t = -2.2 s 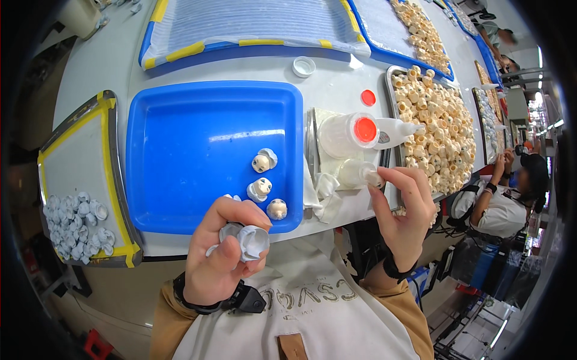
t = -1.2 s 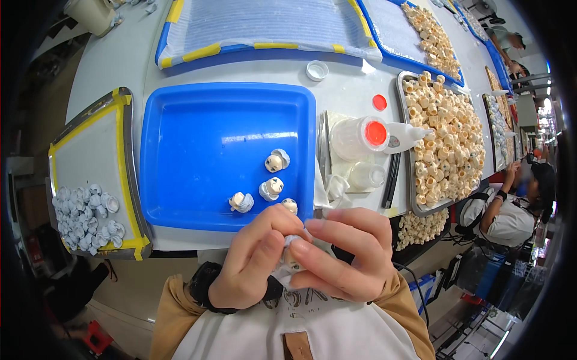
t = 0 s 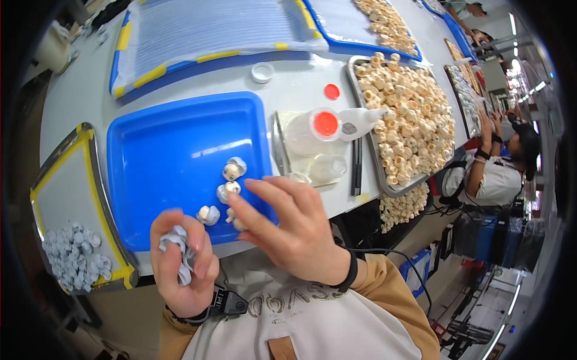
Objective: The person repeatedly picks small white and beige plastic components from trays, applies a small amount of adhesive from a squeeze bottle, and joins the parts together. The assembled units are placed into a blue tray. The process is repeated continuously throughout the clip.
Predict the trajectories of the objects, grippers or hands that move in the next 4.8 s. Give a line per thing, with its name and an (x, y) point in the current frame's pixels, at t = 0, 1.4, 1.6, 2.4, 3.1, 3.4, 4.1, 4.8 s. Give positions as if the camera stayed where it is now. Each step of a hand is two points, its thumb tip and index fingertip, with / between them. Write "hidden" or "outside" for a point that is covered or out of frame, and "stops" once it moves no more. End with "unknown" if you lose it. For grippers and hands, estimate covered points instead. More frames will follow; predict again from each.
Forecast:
beige doll head: hidden (403, 181) (364, 186) (303, 252) (347, 170) (343, 169) (311, 266) (280, 259)
bunch of pale blue doll hair pieces: (179, 250) (233, 251) (235, 250) (278, 255) (247, 242) (245, 256) (274, 258) (272, 260)
left hand: (166, 245)/(173, 211) (217, 250)/(240, 218) (228, 257)/(247, 220) (286, 265)/(296, 236) (238, 250)/(269, 222) (237, 267)/(267, 239) (262, 255)/(282, 251) (273, 257)/(285, 250)
right hand: (249, 234)/(239, 199) (401, 186)/(408, 173) (365, 195)/(368, 175) (309, 260)/(305, 237) (351, 179)/(354, 157) (348, 178)/(352, 159) (309, 272)/(316, 246) (286, 280)/(284, 249)

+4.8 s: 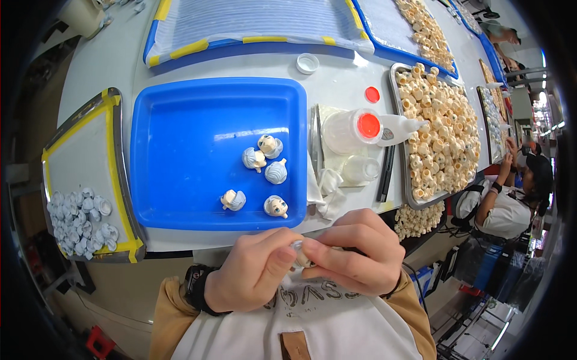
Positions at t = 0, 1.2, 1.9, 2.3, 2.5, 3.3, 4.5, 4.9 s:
beige doll head: (305, 256) (255, 210) stops
beige doll head: hidden hidden (429, 169) (355, 260) (363, 251) (377, 173) (305, 253) (290, 237)
bunch of pale blue doll hair pieces: (294, 255) (208, 223) (275, 263) (265, 263) (273, 265) (274, 269) (282, 253) (277, 236)
left hand: (297, 252)/(307, 246) (184, 212)/(208, 182) (279, 279)/(298, 248) (254, 256)/(285, 263) (267, 279)/(292, 262) (258, 290)/(296, 249) (288, 271)/(302, 226) (274, 244)/(287, 202)
right hand: (304, 277)/(310, 245) (394, 194)/(404, 173) (427, 181)/(437, 168) (354, 285)/(344, 240) (361, 267)/(358, 229) (378, 179)/(387, 166) (305, 263)/(316, 239) (283, 256)/(294, 218)

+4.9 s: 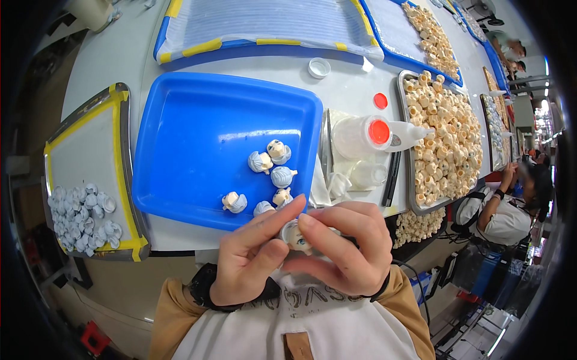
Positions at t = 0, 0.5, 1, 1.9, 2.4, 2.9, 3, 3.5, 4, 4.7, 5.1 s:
beige doll head: (301, 238) (311, 244) (279, 207) stops
beige doll head: hidden hidden hidden (447, 190) (322, 259) (308, 260) (319, 253) (391, 188) (386, 179) (362, 247) (318, 258)
bunch of pale blue doll hair pieces: (287, 238) (255, 229) (219, 248) (281, 254) (290, 262) (287, 263) (289, 261) (295, 254) (295, 245) (299, 251) (285, 258)
left hand: (284, 246)/(297, 205) (239, 238)/(251, 191) (189, 263)/(214, 216) (274, 267)/(289, 232) (307, 274)/(318, 249) (307, 270)/(315, 248) (310, 270)/(318, 240) (306, 276)/(314, 230) (299, 262)/(309, 224) (303, 273)/(305, 232) (302, 278)/(301, 245)
right hand: (292, 258)/(307, 220) (295, 250)/(311, 219) (298, 246)/(300, 202) (441, 193)/(445, 194) (321, 257)/(333, 249) (318, 264)/(316, 249) (324, 261)/(325, 243) (395, 196)/(404, 180) (387, 188)/(394, 174) (359, 250)/(373, 230) (323, 267)/(327, 246)

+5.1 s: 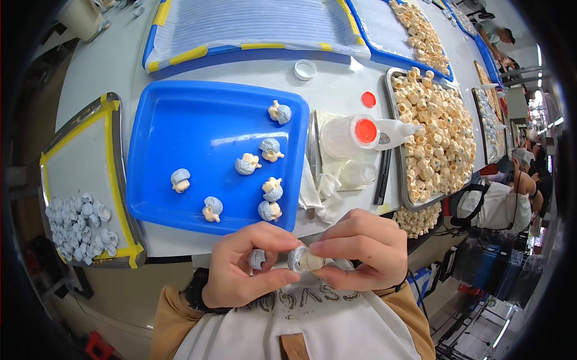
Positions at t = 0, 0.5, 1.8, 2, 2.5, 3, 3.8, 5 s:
beige doll head: (309, 259) (295, 260) (267, 208) stops
beige doll head: hidden hidden (442, 192) (414, 211) (289, 272) (379, 178) (343, 257) (305, 257)
bunch of pale blue doll hair pieces: (278, 260) (257, 267) (284, 263) (281, 264) (275, 265) (277, 248) (297, 247) (298, 261)
left hand: (295, 279)/(292, 247) (286, 264)/(282, 225) (278, 268)/(303, 255) (307, 274)/(325, 259) (289, 281)/(303, 260) (274, 259)/(291, 229) (282, 261)/(289, 223) (290, 259)/(295, 254)
right hand: (316, 267)/(319, 247) (288, 276)/(291, 241) (432, 202)/(442, 190) (323, 280)/(324, 280) (300, 278)/(302, 262) (379, 187)/(388, 169) (331, 263)/(351, 241) (288, 272)/(299, 233)

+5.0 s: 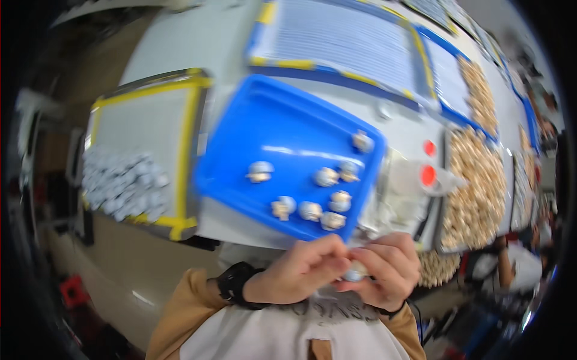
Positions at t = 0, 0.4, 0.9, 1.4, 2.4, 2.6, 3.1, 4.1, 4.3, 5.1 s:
beige doll head: (355, 270) (333, 218) stops
bunch of pale blue doll hair pieces: hidden (138, 183) (138, 183) (152, 194) (146, 191) (139, 186) (117, 197) (298, 254) hidden hidden
left hand: (344, 269)/(343, 266) (160, 234)/(114, 194) (180, 189)/(157, 158) (173, 187)/(162, 175) (164, 181)/(154, 175) (154, 176)/(143, 168) (123, 182)/(120, 175) (276, 216)/(307, 216) (262, 218)/(292, 217) (247, 198)/(256, 177)
right hand: (336, 280)/(358, 248) (344, 226)/(355, 187) (359, 256)/(367, 232) (349, 264)/(346, 253) (335, 268)/(336, 261) (346, 259)/(348, 250) (352, 252)/(364, 238) (278, 266)/(289, 238) (268, 265)/(282, 248) (258, 278)/(278, 257)

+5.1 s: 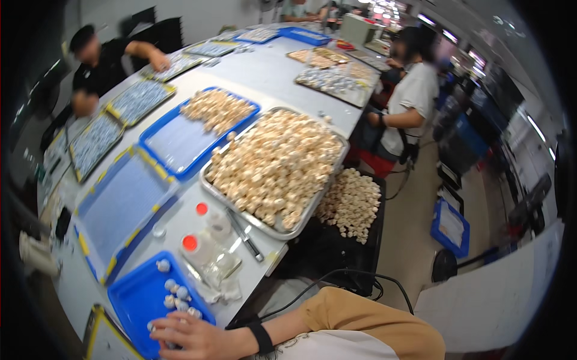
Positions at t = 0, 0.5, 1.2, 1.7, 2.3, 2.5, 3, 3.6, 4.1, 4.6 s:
beige doll head: hidden hidden (297, 189) (225, 339) (212, 318) (210, 326) (209, 325) (230, 251) (234, 283) (218, 332)
bunch of pale blue doll hair pieces: hidden hidden (188, 353) (201, 343) (204, 338) (204, 338) (210, 340) (195, 343) (201, 338) (210, 340)
left hand: (169, 341)/(157, 329) (149, 349)/(157, 350) (165, 343)/(174, 329) (189, 336)/(197, 314) (198, 331)/(208, 317) (195, 330)/(205, 318) (202, 333)/(208, 321) (182, 340)/(200, 328) (187, 333)/(208, 325) (205, 332)/(218, 328)
right hand: outside/(166, 354) (262, 241)/(263, 225) (301, 196)/(294, 188) (235, 343)/(212, 335) (219, 327)/(201, 318) (222, 331)/(203, 330) (223, 331)/(196, 322) (236, 255)/(227, 245) (236, 294)/(225, 278) (230, 336)/(207, 325)

